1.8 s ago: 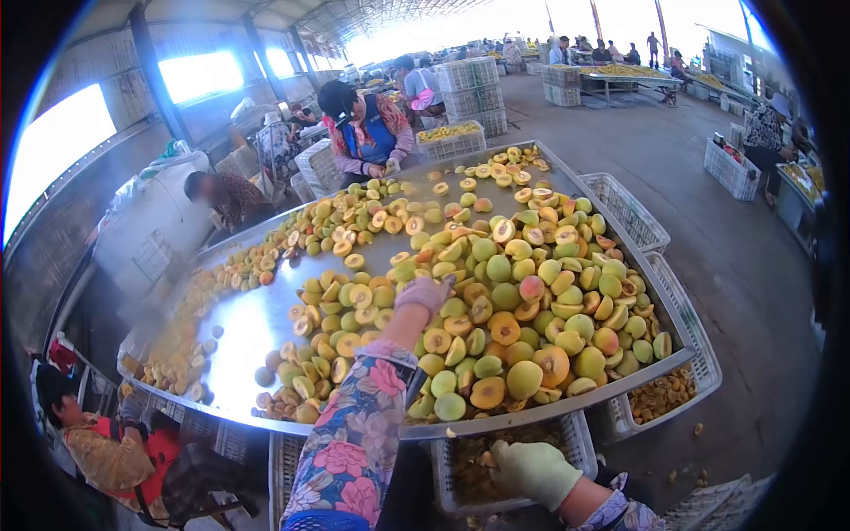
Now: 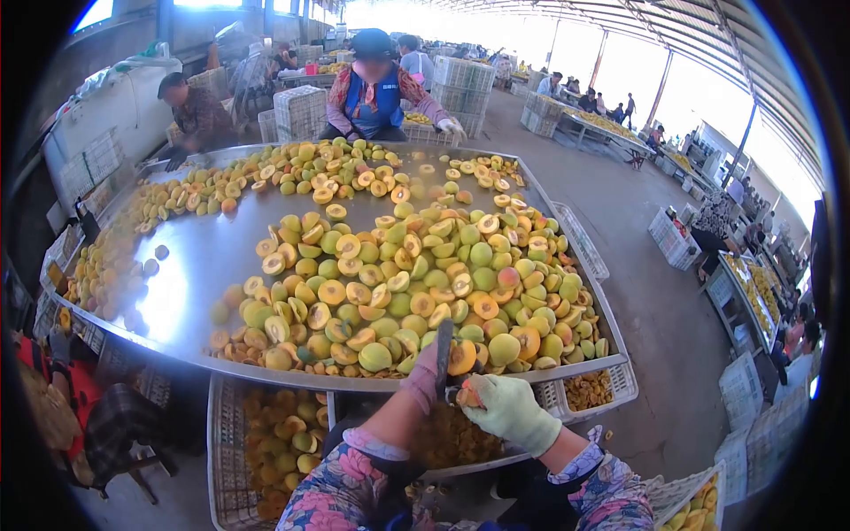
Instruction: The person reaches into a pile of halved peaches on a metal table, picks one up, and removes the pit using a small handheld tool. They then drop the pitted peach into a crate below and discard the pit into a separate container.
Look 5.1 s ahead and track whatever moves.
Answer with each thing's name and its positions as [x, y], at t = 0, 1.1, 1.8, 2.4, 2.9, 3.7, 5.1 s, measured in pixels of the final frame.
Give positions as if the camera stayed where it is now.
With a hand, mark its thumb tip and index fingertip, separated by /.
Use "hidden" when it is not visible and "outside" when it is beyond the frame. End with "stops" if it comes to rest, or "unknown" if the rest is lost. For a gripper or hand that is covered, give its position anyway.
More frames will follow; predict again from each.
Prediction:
small metal pitting tool: [454, 394] [467, 369] [467, 379] [461, 387] [462, 386] [483, 425] [496, 384]
left hand: [447, 330]/[464, 338] [465, 354]/[459, 339] [454, 329]/[470, 351] [462, 351]/[454, 331] [469, 360]/[466, 328] [451, 325]/[469, 342] [423, 260]/[416, 244]
right hand: [464, 403]/[475, 388] [464, 387]/[469, 377] [463, 400]/[468, 397] [452, 407]/[460, 411] [451, 404]/[459, 408] [479, 437]/[485, 435] [489, 394]/[493, 389]

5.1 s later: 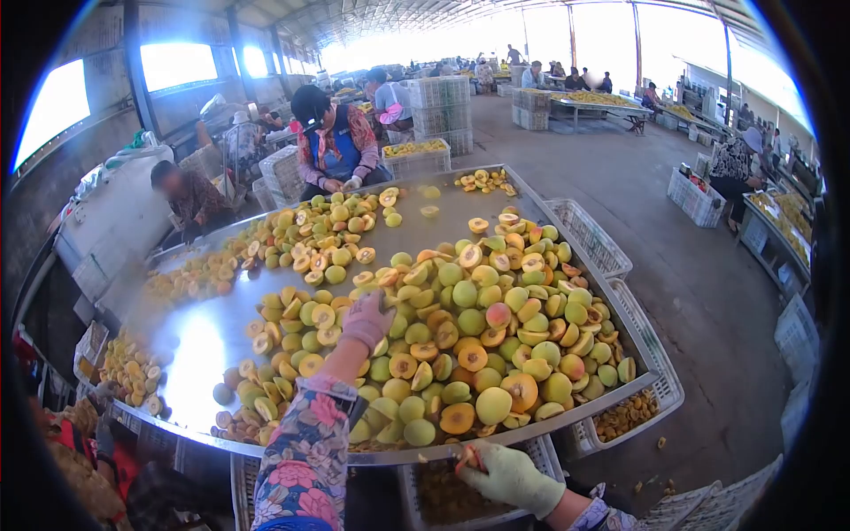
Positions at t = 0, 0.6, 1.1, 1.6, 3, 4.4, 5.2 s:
small metal pitting tool: [470, 457] [477, 408] [463, 435] [456, 443] [454, 451] [478, 459] [464, 481]
yellow peach half: hidden [436, 421] [447, 425] [443, 429] [450, 432] [437, 425] hidden
left hand: [394, 319]/[385, 302] [415, 402]/[445, 407] [460, 432]/[457, 409] [456, 431]/[447, 417] [462, 431]/[452, 396] [433, 411]/[450, 411] [407, 311]/[399, 286]
right hand: [460, 470]/[468, 461] [462, 428]/[464, 422] [463, 448]/[477, 438] [451, 459]/[456, 449] [445, 471]/[449, 475] [491, 478]/[495, 469] [471, 492]/[481, 480]

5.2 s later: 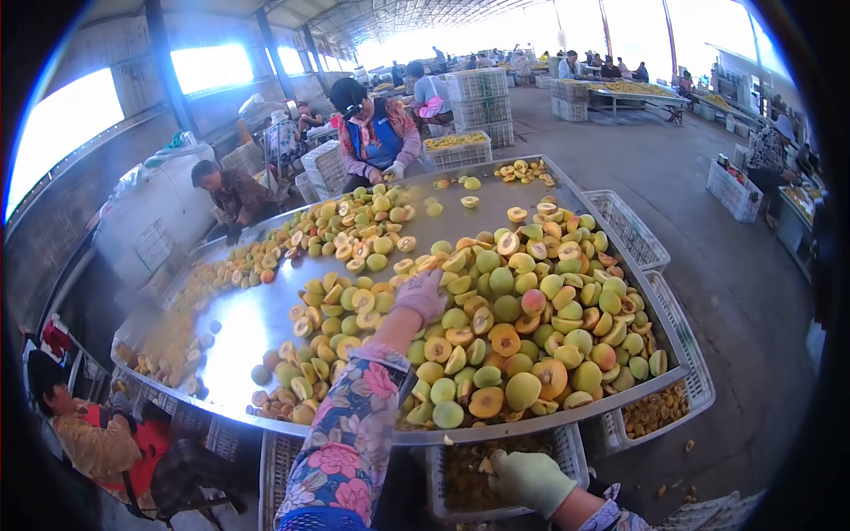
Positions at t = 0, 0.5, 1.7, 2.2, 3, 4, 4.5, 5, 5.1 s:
small metal pitting tool: [486, 466] [486, 456] [512, 404] [501, 420] [487, 431] [480, 437] stops
yellow peach half: hidden hidden [460, 399] [476, 409] [477, 416] [476, 418] [471, 428] [477, 422] [478, 421]
left hand: [443, 296]/[436, 271] [440, 286]/[439, 262] [461, 404]/[469, 385] [485, 423]/[483, 388] [489, 426]/[480, 392] [481, 411]/[476, 394] [482, 402]/[487, 410] [477, 408]/[487, 401] [477, 410]/[485, 399]
right hand: [491, 477]/[503, 466] [488, 468]/[499, 454] [498, 423]/[507, 419] [501, 432]/[512, 422] [481, 448]/[488, 439] [470, 458]/[473, 455] [474, 465]/[476, 462] [468, 460]/[470, 463] [467, 460]/[469, 464]

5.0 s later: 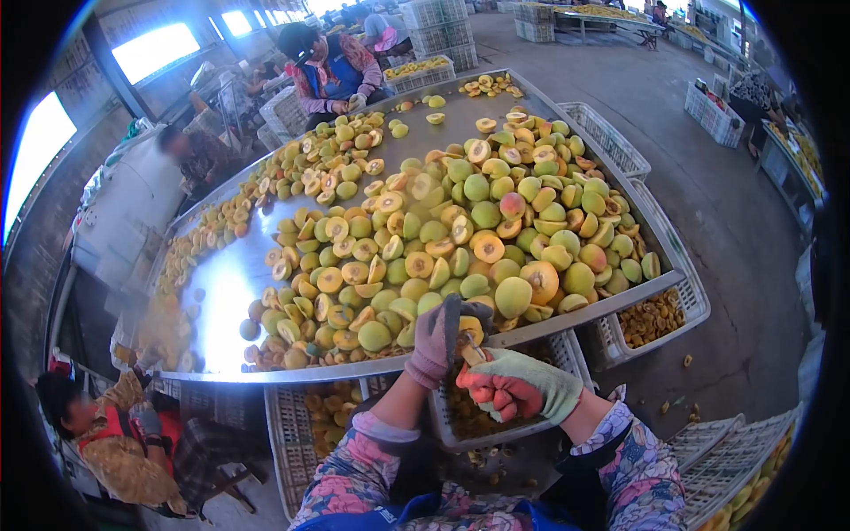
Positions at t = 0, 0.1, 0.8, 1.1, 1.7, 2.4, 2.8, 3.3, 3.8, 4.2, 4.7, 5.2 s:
small metal pitting tool: [473, 356] [472, 354] [466, 360] [467, 387] [512, 378] [492, 389] [490, 376] [487, 357] [513, 318] [498, 329] [474, 331] [462, 346]
yellow peach half: hidden hidden hidden hidden hidden hidden hidden [427, 260] [474, 329] [467, 323] [455, 328] [449, 331]
left hand: [466, 316]/[476, 309] [466, 317]/[473, 307] [481, 331]/[464, 295] [444, 295]/[469, 294] [408, 365]/[402, 343] [421, 195]/[427, 165] [421, 189]/[427, 179] [433, 258]/[425, 250] [460, 316]/[479, 310] [443, 303]/[470, 297] [466, 319]/[466, 301] [447, 319]/[462, 304]
right hand: [465, 376]/[468, 380] [464, 376]/[467, 381] [458, 383]/[462, 390] [474, 405]/[480, 410] [524, 393]/[524, 388] [503, 396]/[507, 393] [494, 396]/[499, 393] [483, 368]/[490, 359] [499, 340]/[500, 339] [494, 347]/[507, 341] [478, 353]/[491, 339] [454, 369]/[459, 367]

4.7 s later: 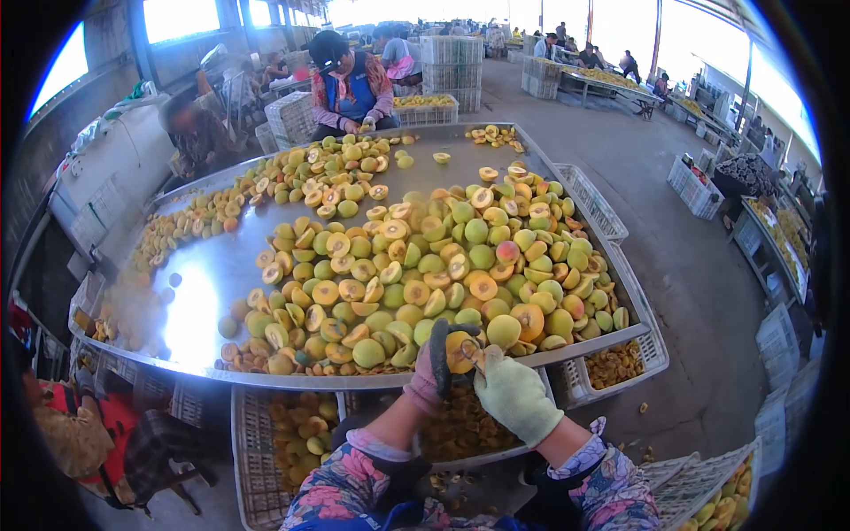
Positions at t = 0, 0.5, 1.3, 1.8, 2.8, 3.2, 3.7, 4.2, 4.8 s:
small metal pitting tool: [477, 356] [468, 367] [453, 373] [454, 380] [448, 391] [482, 426] [505, 389] [483, 378] [505, 361]
yellow peach half: [460, 352] [454, 354] [444, 360] [447, 363] [456, 365] [451, 357] hidden hidden hidden
left hand: [473, 345]/[471, 329] [457, 342]/[467, 331] [453, 345]/[458, 337] [455, 352]/[461, 343] [449, 342]/[471, 343] [444, 329]/[469, 333] [348, 376]/[341, 365] [457, 274]/[438, 250] [488, 242]/[477, 222]
right hand: [479, 375]/[491, 364] [459, 387]/[461, 386] [449, 394]/[457, 387] [443, 403]/[451, 401] [441, 409]/[438, 416] [480, 434]/[490, 425] [510, 402]/[519, 394] [480, 384]/[485, 379] [502, 373]/[507, 355]

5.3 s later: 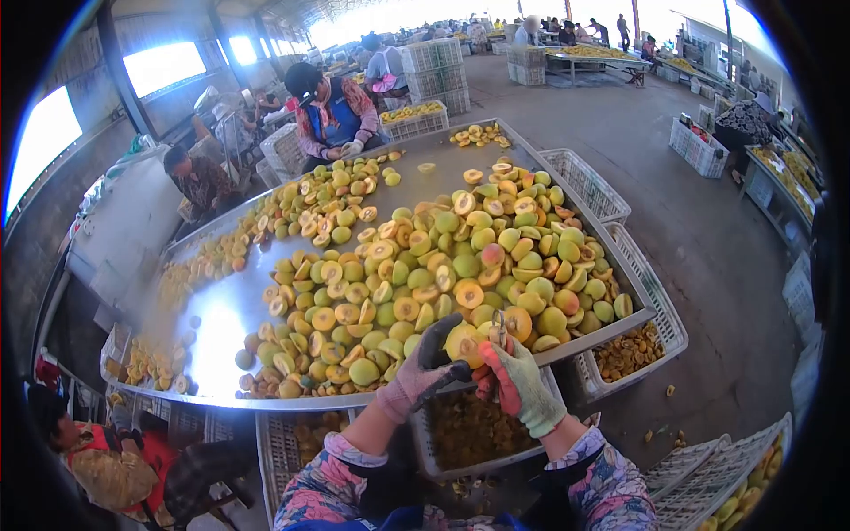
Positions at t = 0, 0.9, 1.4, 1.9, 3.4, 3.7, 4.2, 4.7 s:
small metal pitting tool: [498, 332] [469, 368] [461, 377] [456, 383] [455, 389] [481, 401] [486, 407] [487, 397]
yellow peach half: [466, 345] [459, 360] [452, 365] [448, 366] [451, 364] [442, 361] hidden hidden
left hand: [463, 362]/[457, 318] [469, 379]/[453, 340] [465, 368]/[456, 343] [460, 365]/[442, 339] [445, 347]/[463, 344] [435, 338]/[458, 343] [409, 404]/[402, 391] [352, 331]/[338, 319]
right hand: [486, 342]/[484, 348] [473, 384]/[481, 371] [460, 395]/[467, 383] [450, 401]/[452, 399] [453, 416]/[460, 420] [491, 417]/[496, 411] [501, 422]/[503, 412] [492, 412]/[503, 405]

